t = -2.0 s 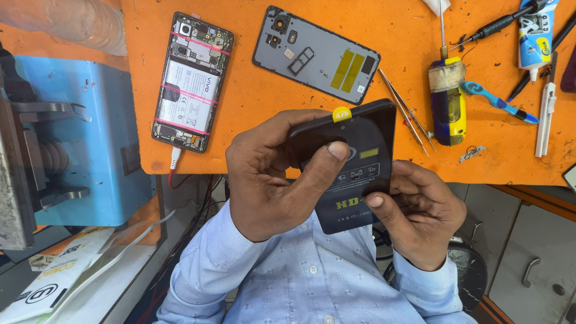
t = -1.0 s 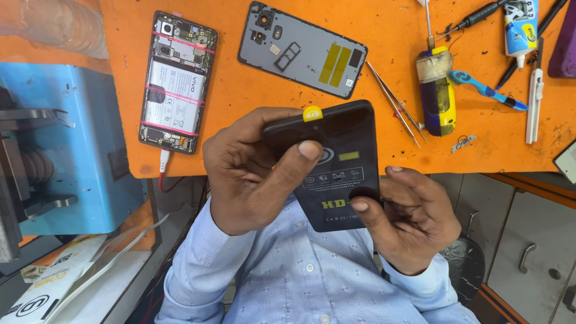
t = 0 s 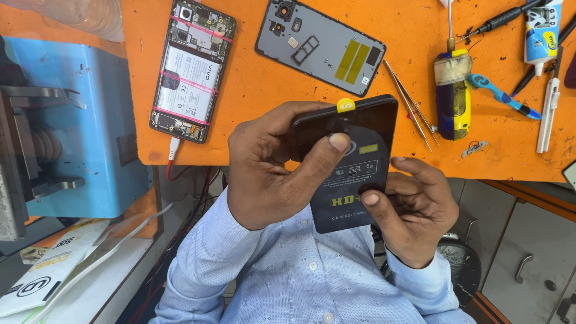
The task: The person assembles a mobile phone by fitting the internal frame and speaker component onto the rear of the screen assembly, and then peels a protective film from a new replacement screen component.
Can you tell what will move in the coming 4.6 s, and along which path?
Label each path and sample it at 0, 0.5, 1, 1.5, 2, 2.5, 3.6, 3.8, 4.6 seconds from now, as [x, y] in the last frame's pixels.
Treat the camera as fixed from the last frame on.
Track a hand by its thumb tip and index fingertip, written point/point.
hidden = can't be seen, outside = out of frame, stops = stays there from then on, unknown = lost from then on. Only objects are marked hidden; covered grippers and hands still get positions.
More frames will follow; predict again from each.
black phone with printed screen film: [347, 162] [347, 157] [322, 134] [322, 137] [321, 136] [327, 144] [320, 143] stops
left hand: [338, 141]/[338, 119] [279, 141]/[360, 141] [262, 117]/[340, 120] [262, 122]/[341, 123] [262, 121]/[343, 119] [268, 131]/[348, 126] [262, 130]/[340, 121] [262, 130]/[340, 120] [264, 141]/[342, 124]
right hand: [371, 192]/[397, 159] [371, 190]/[406, 151] [339, 263]/[358, 200] [327, 274]/[342, 214] [329, 277]/[341, 214] [331, 280]/[342, 206] [320, 277]/[333, 208] [320, 276]/[333, 205] [308, 256]/[333, 172]

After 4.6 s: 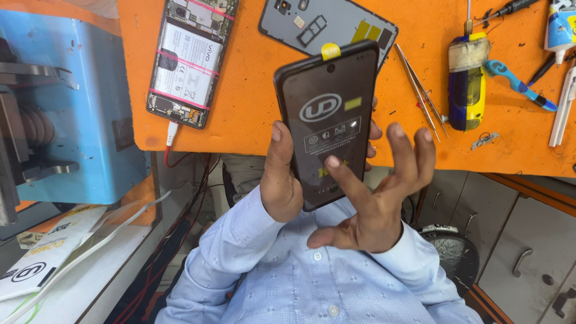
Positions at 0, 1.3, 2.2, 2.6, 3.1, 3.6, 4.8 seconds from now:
black phone with printed screen film: [328, 129] [315, 121] [316, 123] [315, 122] [313, 121] [320, 130] [341, 145]
left hand: [268, 128]/[350, 111] [252, 117]/[337, 103] [253, 116]/[339, 95] [253, 118]/[337, 96] [251, 116]/[338, 97] [256, 123]/[341, 100] [283, 131]/[358, 127]
right hand: [312, 248]/[339, 162] [304, 244]/[328, 174] [322, 239]/[347, 180] [321, 240]/[350, 179] [333, 249]/[357, 188] [357, 231]/[401, 148] [363, 208]/[415, 101]

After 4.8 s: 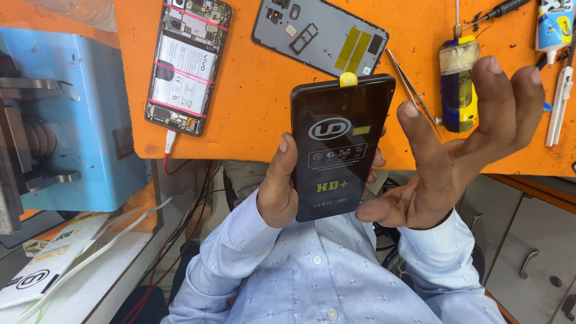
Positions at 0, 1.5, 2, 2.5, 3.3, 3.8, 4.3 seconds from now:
black phone with printed screen film: [337, 148] [343, 148] [359, 167] [355, 171] [531, 170] [533, 177] [485, 164]
left hand: [280, 136]/[354, 131] [283, 136]/[358, 134] [337, 154]/[322, 122] [330, 155]/[320, 133] [388, 228]/[382, 161] [371, 187]/[346, 120] [368, 231]/[370, 164]
right hand: [359, 210]/[406, 105] [345, 197]/[343, 174] [359, 209]/[359, 185] [356, 210]/[358, 187] [479, 195]/[499, 183] [486, 200]/[506, 188] [464, 198]/[475, 185]

